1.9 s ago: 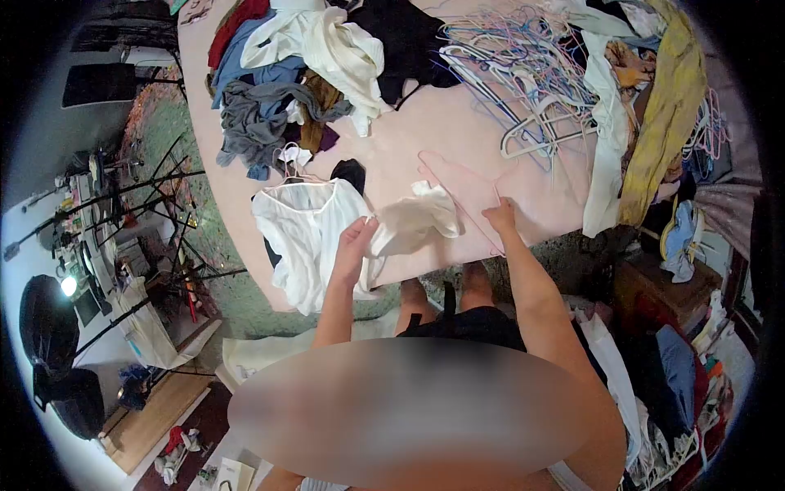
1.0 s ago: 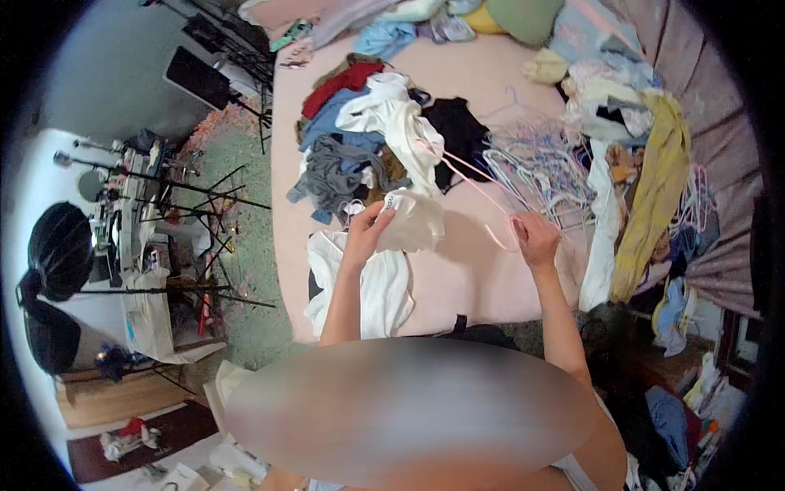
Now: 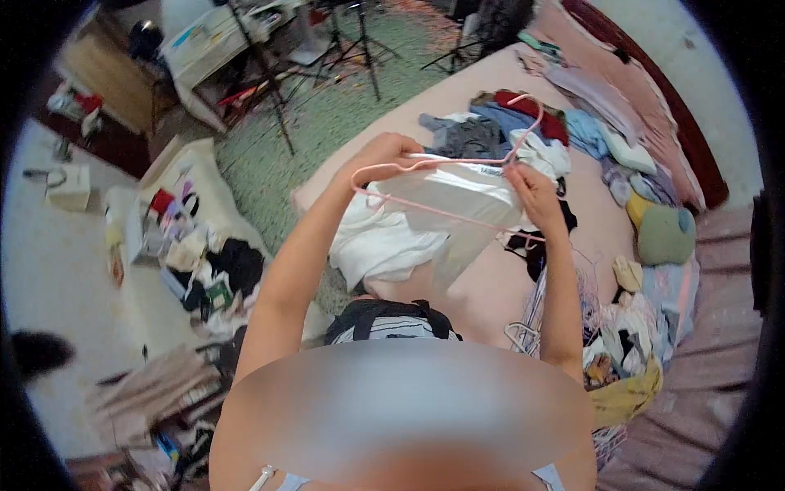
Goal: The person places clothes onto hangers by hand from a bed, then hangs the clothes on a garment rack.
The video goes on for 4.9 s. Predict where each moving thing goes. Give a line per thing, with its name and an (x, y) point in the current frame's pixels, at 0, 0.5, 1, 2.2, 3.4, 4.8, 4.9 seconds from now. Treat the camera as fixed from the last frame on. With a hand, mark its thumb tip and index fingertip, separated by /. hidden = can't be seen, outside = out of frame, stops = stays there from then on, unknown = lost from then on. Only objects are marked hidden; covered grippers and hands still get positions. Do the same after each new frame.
white T-shirt: (460, 215) (377, 205) (304, 212) (227, 210) (239, 170) (421, 196) (436, 210)
pink plastic hanger: (466, 187) (384, 186) (313, 192) (250, 181) (254, 136) (394, 124) (404, 129)
left hand: (433, 169)/(424, 165) (336, 189)/(336, 196) (267, 196)/(269, 191) (186, 204)/(186, 197) (218, 192)/(215, 183) (391, 163)/(409, 189) (409, 168)/(424, 194)
right hand: (508, 174)/(508, 176) (423, 156)/(425, 158) (332, 155)/(340, 156) (261, 165)/(272, 160) (268, 116)/(280, 114) (418, 124)/(408, 152) (431, 141)/(423, 172)

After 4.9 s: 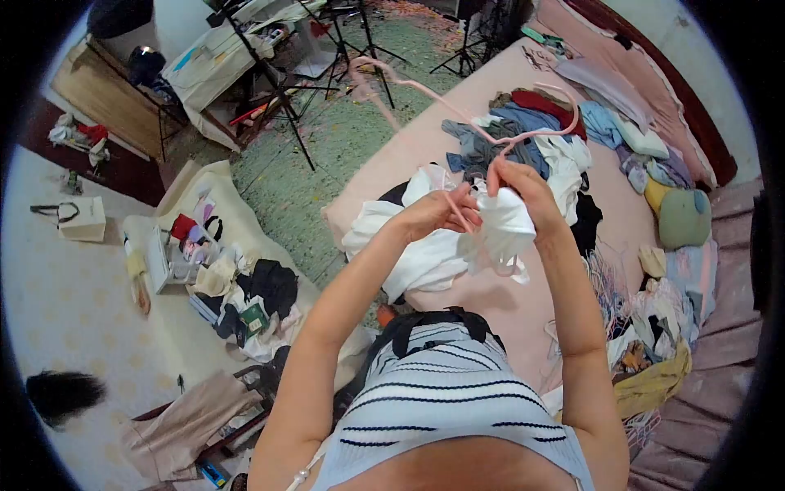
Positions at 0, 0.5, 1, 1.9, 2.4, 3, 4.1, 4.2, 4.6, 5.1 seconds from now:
white T-shirt: (500, 227) (501, 212) (533, 227) (509, 213) (531, 215) (503, 221) (493, 216) (491, 219) (485, 220) (513, 227)
pink plastic hanger: (464, 147) (505, 226) (525, 205) (556, 217) (557, 194) (543, 199) (513, 191) (508, 183) (512, 178) (521, 187)
left hand: (465, 185)/(480, 208) (503, 166)/(510, 171) (544, 203)/(542, 199) (461, 155)/(463, 147) (505, 194)/(504, 168) (503, 189)/(490, 175) (459, 173)/(432, 169) (456, 170)/(430, 167) (465, 171)/(439, 170) (489, 182)/(479, 162)
right hand: (501, 163)/(495, 194) (540, 225)/(528, 223) (565, 201)/(555, 208) (591, 216)/(586, 221) (584, 192)/(583, 197) (566, 196)/(564, 202) (570, 182)/(569, 186) (575, 181)/(573, 184) (555, 206)/(558, 189) (562, 200)/(562, 194)

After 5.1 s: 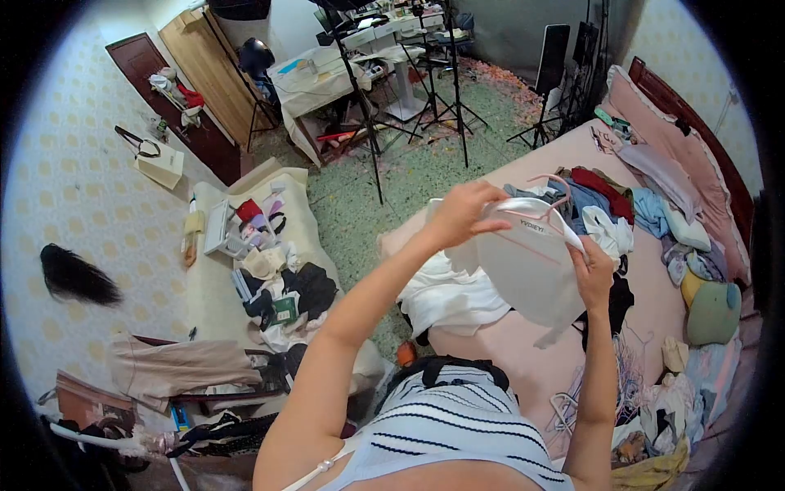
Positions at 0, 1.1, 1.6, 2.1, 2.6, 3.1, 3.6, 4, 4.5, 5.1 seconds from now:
white T-shirt: (525, 260) (506, 242) (512, 247) (510, 253) (502, 256) (509, 261) (519, 247) (520, 235) (536, 244) (532, 271)
pink plastic hanger: (537, 227) (500, 199) (522, 216) (519, 221) (516, 230) (527, 227) (552, 224) (565, 217) (558, 222) (537, 250)
left hand: (509, 215)/(504, 199) (485, 174)/(484, 168) (494, 196)/(509, 184) (486, 201)/(499, 189) (493, 207)/(500, 194) (490, 205)/(482, 202) (467, 192)/(462, 189) (442, 174)/(445, 179) (507, 201)/(495, 187) (506, 239)/(507, 227)
right hand: (573, 246)/(575, 242) (578, 244)/(586, 225) (554, 240)/(576, 221) (582, 235)/(581, 244) (568, 241)/(575, 232) (573, 241)/(575, 238) (595, 235)/(597, 233) (602, 234)/(603, 235) (593, 243)/(594, 243) (576, 264)/(577, 260)

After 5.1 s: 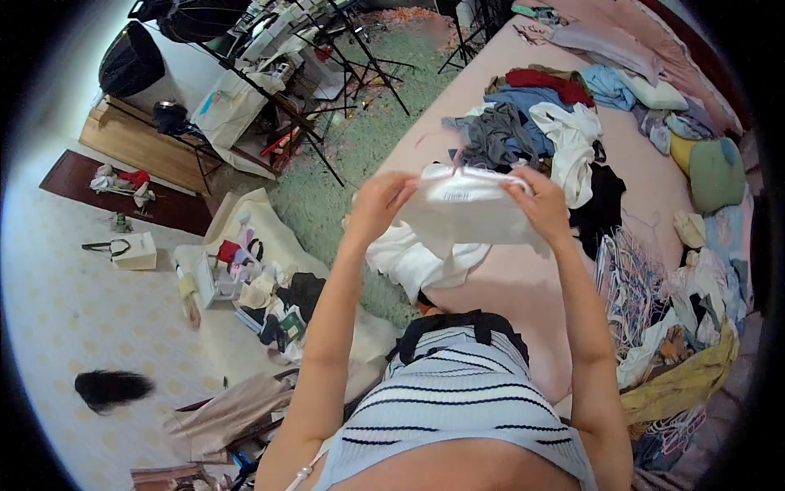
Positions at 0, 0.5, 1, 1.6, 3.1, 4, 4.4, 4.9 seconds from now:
white T-shirt: (460, 215) (424, 239) (435, 227) (437, 222) (554, 360) outside outside outside
pink plastic hanger: (456, 189) (433, 209) (452, 194) (451, 185) (618, 397) outside outside outside
white blouse on a hanger: (420, 258) (420, 258) (420, 258) (420, 258) (576, 338) outside outside outside
black top: (499, 229) (499, 229) (499, 229) (499, 229) (525, 307) (519, 445) outside outside
pink plastic hanger: hidden (474, 182) (474, 182) hidden hidden outside outside outside
left hand: (416, 193)/(413, 179) (412, 194)/(412, 190) (438, 184)/(441, 181) (450, 180)/(449, 172) (613, 419)/(619, 425) outside outside outside
right hand: (510, 186)/(512, 180) (461, 212)/(464, 216) (473, 213)/(482, 207) (455, 205)/(462, 203) (570, 396)/(577, 388) outside outside outside

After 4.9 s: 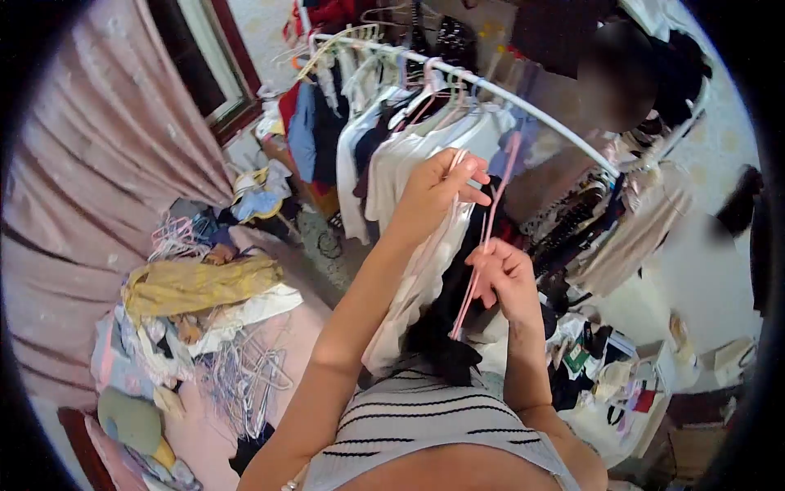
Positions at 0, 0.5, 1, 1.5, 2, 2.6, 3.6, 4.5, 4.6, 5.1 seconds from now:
white T-shirt: (417, 282) (463, 240) (470, 232) (483, 215) (469, 203) (457, 215) stops
pink plastic hanger: (451, 203) (494, 182) (523, 158) (506, 133) (504, 132) stops
white blouse on a hanger: (402, 285) (441, 249) (455, 233) (469, 210) (450, 203) (453, 193) stops
black top: (451, 313) (500, 264) (455, 293) stops
pink plastic hanger: (486, 233) (543, 193) (542, 171) stops
dark brown knit garment: (558, 31) (558, 31) (558, 31) (558, 31) (558, 31) outside outside (404, 124) (362, 130) (265, 252)
left hand: (472, 160)/(482, 167) (505, 146)/(516, 158) (545, 119)/(550, 119) (524, 80)/(523, 87) (529, 113)/(524, 100) outside outside/(514, 3) (373, 96)/(398, 84) (334, 114)/(355, 99) (253, 232)/(246, 216)
right hand: (474, 262)/(469, 267) (534, 191)/(530, 198) (503, 180)/(505, 180) (537, 151)/(523, 159) (510, 136)/(513, 140) outside outside (450, 90)/(435, 86) (474, 104)/(462, 107) (530, 183)/(533, 179)

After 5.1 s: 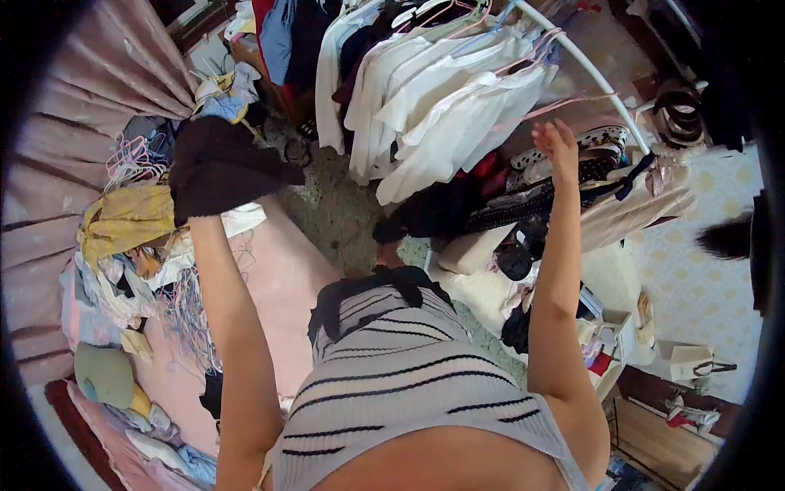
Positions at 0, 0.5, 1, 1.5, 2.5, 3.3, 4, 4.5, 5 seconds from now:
black top: (427, 214) (427, 214) (427, 214) (416, 231) (357, 211) (293, 287) (330, 453) (351, 461) (318, 421)
pink plastic hanger: (570, 104) (570, 104) (570, 104) (570, 104) (570, 104) (360, 235) (274, 440) (311, 475) (257, 420)
dark brown knit garment: (223, 169) (227, 275) (242, 280) stops
left hand: (207, 148)/(199, 129) (212, 284)/(216, 272) (333, 253)/(339, 248) (354, 255)/(358, 254) (335, 168)/(353, 175) (232, 318)/(246, 285) outside outside outside/(292, 486)
right hand: (549, 125)/(550, 121) (502, 152)/(528, 147) (412, 237)/(409, 223) (416, 236)/(415, 229) (560, 121)/(575, 125) (361, 294)/(336, 255) (279, 454)/(280, 446) outside (284, 474)/(281, 475)

